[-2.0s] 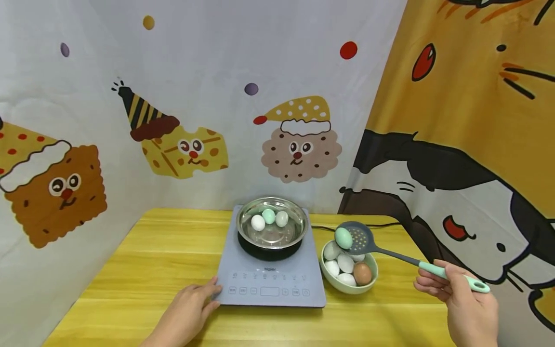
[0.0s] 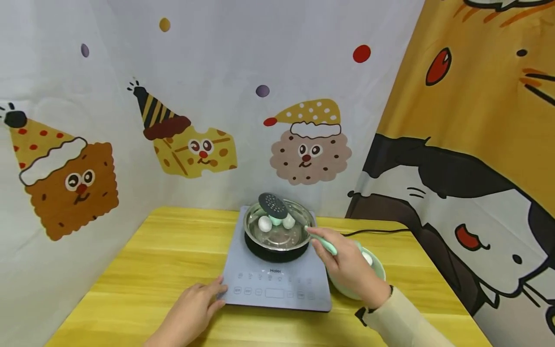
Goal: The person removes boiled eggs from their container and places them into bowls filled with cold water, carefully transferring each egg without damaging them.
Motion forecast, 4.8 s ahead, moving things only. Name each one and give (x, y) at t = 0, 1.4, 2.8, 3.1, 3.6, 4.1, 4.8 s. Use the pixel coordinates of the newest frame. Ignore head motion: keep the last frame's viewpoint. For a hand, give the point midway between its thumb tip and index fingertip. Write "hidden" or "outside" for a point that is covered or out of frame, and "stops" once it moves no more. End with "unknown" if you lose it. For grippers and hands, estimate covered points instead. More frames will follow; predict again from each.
gray slotted spoon with mint handle: (298, 224) (313, 241) (367, 247) (388, 265) (401, 295) (403, 293) (329, 218)
white egg: (265, 224) (270, 238) (312, 229) (327, 243) (358, 255) stops
right hand: (313, 239) (339, 245) (401, 248) (426, 268) (450, 301) (452, 302) (345, 236)

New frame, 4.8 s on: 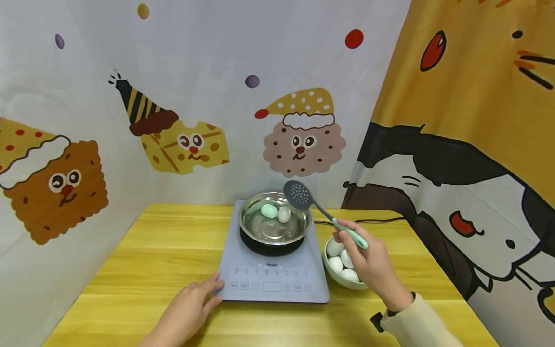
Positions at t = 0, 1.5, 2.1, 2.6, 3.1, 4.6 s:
gray slotted spoon with mint handle: (325, 213) (310, 239) (321, 235) (346, 234) (365, 251) (392, 271)
pale gray egg: (284, 214) (272, 236) (271, 230) (296, 223) (317, 228) (341, 264)
right hand: (343, 231) (334, 250) (355, 232) (380, 234) (400, 255) (434, 287)

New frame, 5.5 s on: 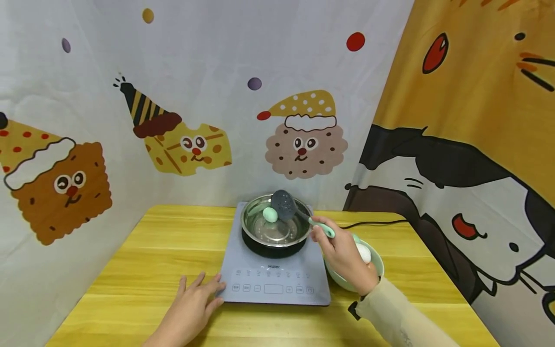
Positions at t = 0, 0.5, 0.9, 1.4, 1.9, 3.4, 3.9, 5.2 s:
gray slotted spoon with mint handle: (303, 214) (300, 234) (301, 246) (295, 252) (313, 239) (429, 257) (432, 279) (445, 264)
mint green egg: (270, 215) (260, 232) (265, 233) (263, 234) (265, 233) (361, 227) (380, 252) (378, 256)
right hand: (314, 224) (319, 239) (322, 266) (315, 282) (340, 242) (475, 265) (461, 294) (491, 274)

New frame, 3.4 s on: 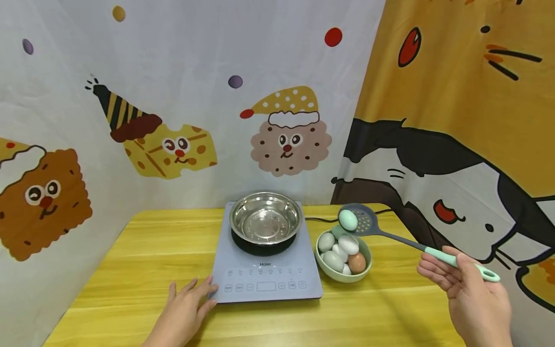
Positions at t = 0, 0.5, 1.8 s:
gray slotted spoon with mint handle: (413, 244) (417, 264) (428, 250)
mint green egg: (348, 220) (367, 242) (366, 247)
right hand: (454, 248) (444, 276) (470, 255)

